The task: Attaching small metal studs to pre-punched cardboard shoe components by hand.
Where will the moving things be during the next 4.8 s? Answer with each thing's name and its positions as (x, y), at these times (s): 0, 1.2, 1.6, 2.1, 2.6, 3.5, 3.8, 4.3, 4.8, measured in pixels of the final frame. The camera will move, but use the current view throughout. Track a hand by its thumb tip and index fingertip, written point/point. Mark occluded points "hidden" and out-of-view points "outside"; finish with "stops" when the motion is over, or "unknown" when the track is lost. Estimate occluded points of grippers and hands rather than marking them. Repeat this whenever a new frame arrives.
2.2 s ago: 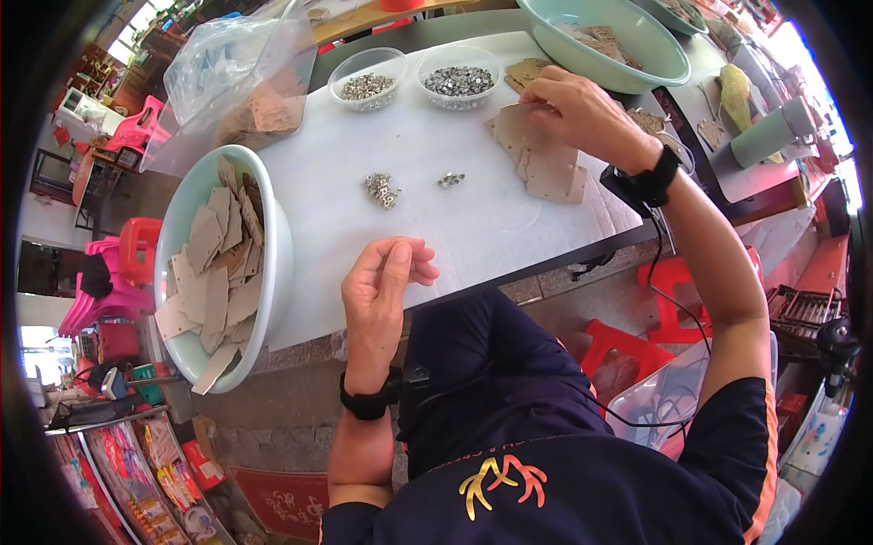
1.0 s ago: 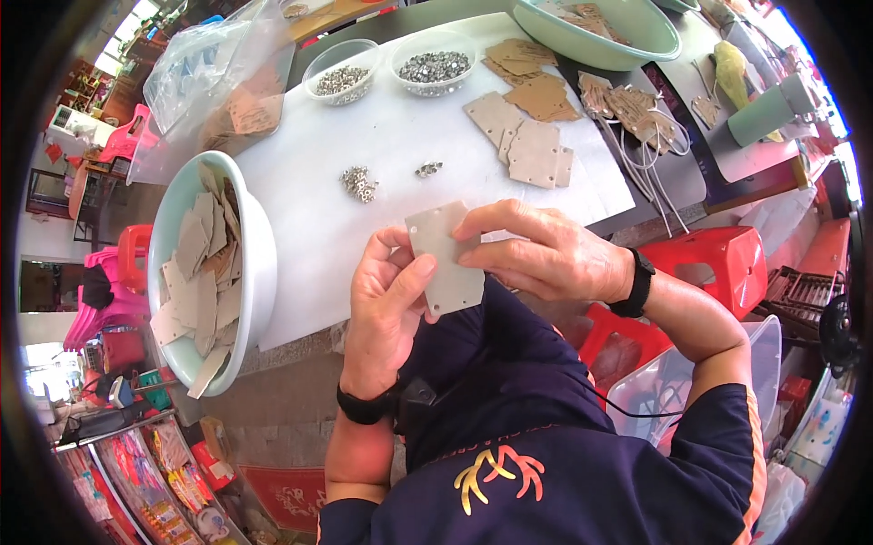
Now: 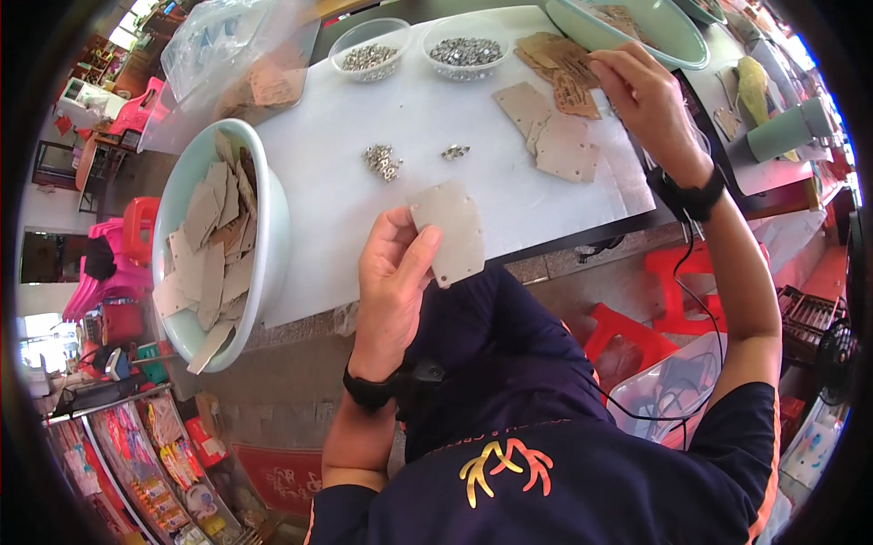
plain grey punched cardboard piece: (449, 232) (443, 182) (460, 240) (450, 223) (447, 249) (457, 274) (446, 226) (443, 243) (451, 258)
brown printed cardboard label: (577, 67) (453, 228) (460, 243) (456, 228) (451, 252) (453, 274) (446, 233) (453, 252) (481, 250)
left hand: (434, 228)/(434, 210) (444, 235)/(431, 214) (441, 238)/(437, 211) (441, 250)/(442, 232) (412, 243)/(431, 231) (430, 236)/(442, 204) (436, 252)/(442, 237) (454, 257)/(456, 247) (426, 265)/(468, 240)
right hand: (598, 68)/(595, 57) (486, 219)/(484, 190) (481, 221)/(470, 180) (488, 202)/(478, 200) (484, 237)/(469, 204) (454, 254)/(456, 256) (463, 222)/(456, 233) (477, 204)/(464, 210) (499, 193)/(475, 218)

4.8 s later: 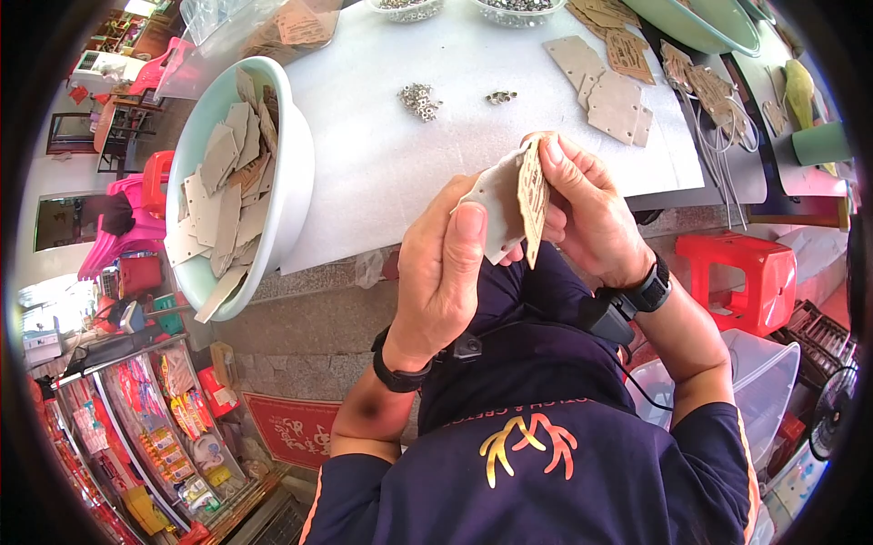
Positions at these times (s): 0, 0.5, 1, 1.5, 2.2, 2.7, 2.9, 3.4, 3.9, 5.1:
plain grey punched cardboard piece: (496, 204) (493, 187) (492, 179) (488, 176) (497, 192) stops
brown printed cardboard label: (532, 199) (511, 190) (504, 187) (497, 182) (506, 194) stops
left hand: (471, 207)/(517, 187) (470, 194)/(510, 169) (446, 185)/(494, 160) (470, 189)/(504, 165) (456, 184)/(518, 169) (468, 185)/(515, 167) (478, 180)/(509, 162) (485, 181)/(507, 159) (488, 186)/(502, 161) (458, 174)/(490, 168)
right hand: (554, 140)/(525, 164) (547, 142)/(526, 154) (541, 142)/(526, 146) (537, 140)/(523, 141) (550, 148)/(522, 153) (547, 152)/(520, 153) (548, 149)/(523, 153) (546, 148)/(522, 155) (543, 151)/(519, 161) (533, 162)/(524, 170)

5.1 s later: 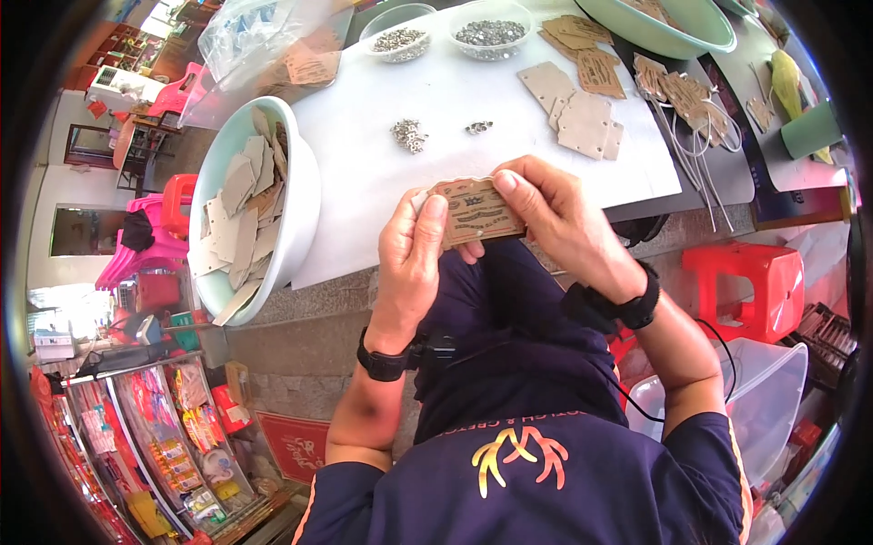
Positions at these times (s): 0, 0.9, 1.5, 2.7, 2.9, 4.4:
plain grey punched cardboard piece: (469, 211) (427, 212) (434, 215) (437, 214) hidden (492, 233)
brown printed cardboard label: (476, 211) (435, 211) (442, 215) (445, 213) hidden (503, 240)
left hand: (434, 198)/(465, 192) (399, 207)/(428, 197) (405, 209)/(433, 197) (410, 210)/(434, 197) unknown
right hand: (501, 183)/(497, 191) (433, 123)/(441, 119) (443, 112)/(447, 107) (446, 125)/(453, 119) (451, 124)/(456, 119) (487, 203)/(491, 210)

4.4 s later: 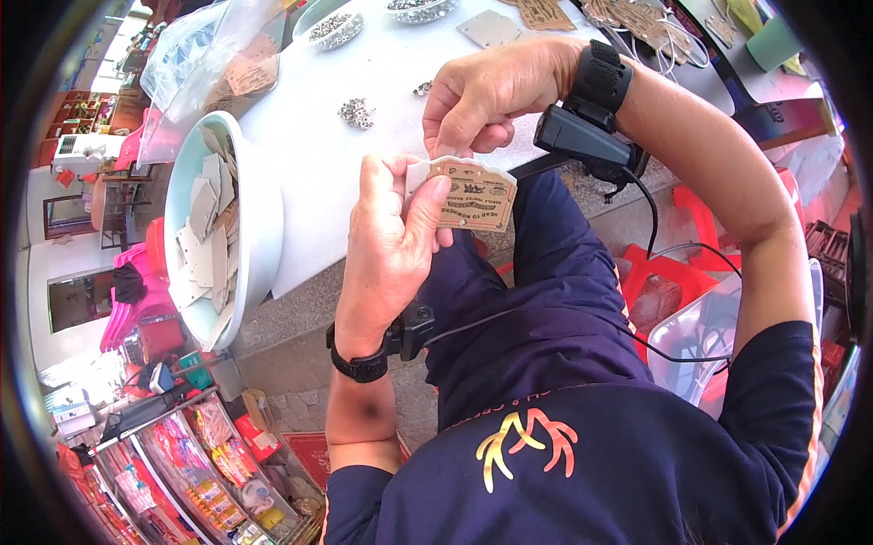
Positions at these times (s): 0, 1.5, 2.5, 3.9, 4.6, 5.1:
plain grey punched cardboard piece: (458, 189) (443, 183) (449, 179) (443, 174) (437, 170) (427, 169)
brown printed cardboard label: (472, 195) (456, 186) (462, 185) (455, 179) (450, 173) (441, 171)
small metal stud post: (445, 157) (429, 154) hidden hidden (415, 149) hidden
left hand: (440, 179)/(424, 170) (426, 169)/(411, 154) (433, 174)/(412, 158) (423, 169)/(407, 150) (421, 162)/(404, 150) (408, 161)/(396, 149)
right hand: (447, 159)/(454, 168) (450, 166)/(441, 170) (420, 153)/(435, 164) (419, 145)/(429, 162) (418, 138)/(427, 152) (423, 153)/(417, 152)

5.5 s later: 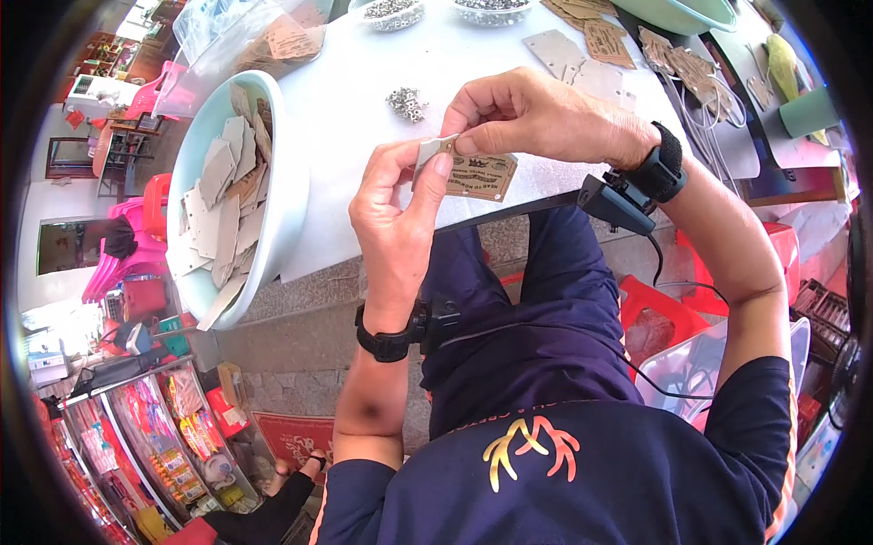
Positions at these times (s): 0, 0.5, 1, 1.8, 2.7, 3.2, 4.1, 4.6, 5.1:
plain grey punched cardboard piece: (465, 168) (458, 178) (457, 180) (465, 187) (481, 190) (447, 182) stops
brown printed cardboard label: (477, 172) (472, 181) (468, 181) (476, 186) (488, 192) (457, 181) stops
small metal stud cap: hidden hidden hidden hidden hidden hidden hidden (503, 92) (479, 122)
left hand: (440, 160)/(437, 147) (437, 159)/(433, 150) (414, 165)/(414, 152) (427, 171)/(430, 159) (445, 180)/(446, 168) (417, 172)/(417, 166) (422, 174)/(423, 163) stops
right hand: (461, 148)/(453, 144) (455, 156)/(442, 133) (479, 234)/(461, 120) (492, 149)/(489, 176) (500, 166)/(500, 172) (512, 112)/(518, 114) (525, 94)/(532, 87) (516, 85)/(521, 81) (483, 145)/(487, 136)

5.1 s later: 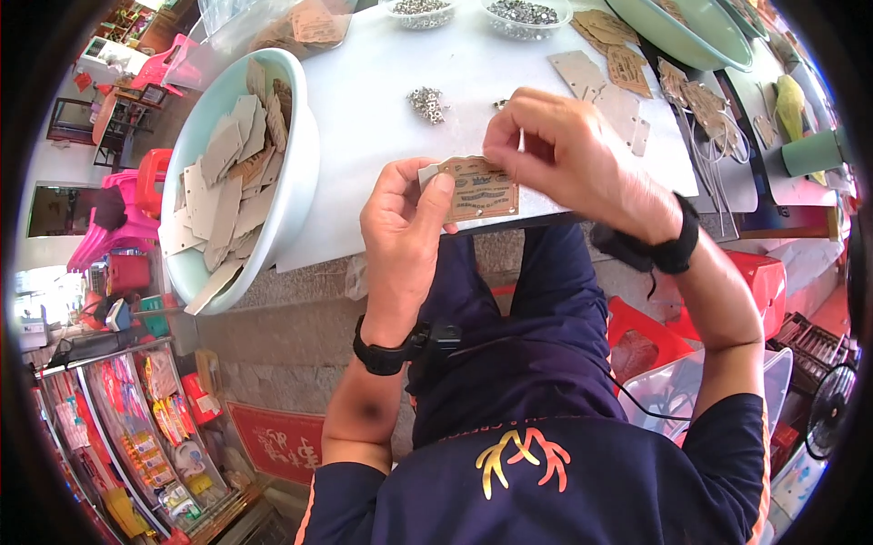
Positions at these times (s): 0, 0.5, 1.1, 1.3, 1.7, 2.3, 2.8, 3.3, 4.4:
plain grey punched cardboard piece: (468, 188) (468, 187) (471, 188) (474, 187) (489, 182) (495, 180) (485, 178) (498, 191) (471, 181)
brown printed cardboard label: (476, 188) (485, 195) (488, 194) (490, 186) (504, 193) (507, 195) (500, 198) (510, 206) (479, 184)
small metal stud cap: (500, 132) (466, 171) (470, 173) hidden hidden hidden hidden hidden (440, 153)
left hand: (445, 174)/(442, 166) (463, 185)/(458, 171) (467, 187)/(462, 168) (467, 188)/(460, 170) (470, 194)/(459, 181) (480, 193)/(467, 175) (471, 185)/(469, 173) (485, 198)/(478, 188) (430, 168)/(413, 155)
right hand: (505, 156)/(509, 148) (482, 180)/(485, 171) (489, 183)/(492, 171) (487, 176)/(490, 149) (493, 185)/(496, 163) (504, 182)/(506, 165) (492, 181)/(497, 160) (504, 197)/(507, 179) (517, 188)/(521, 198)

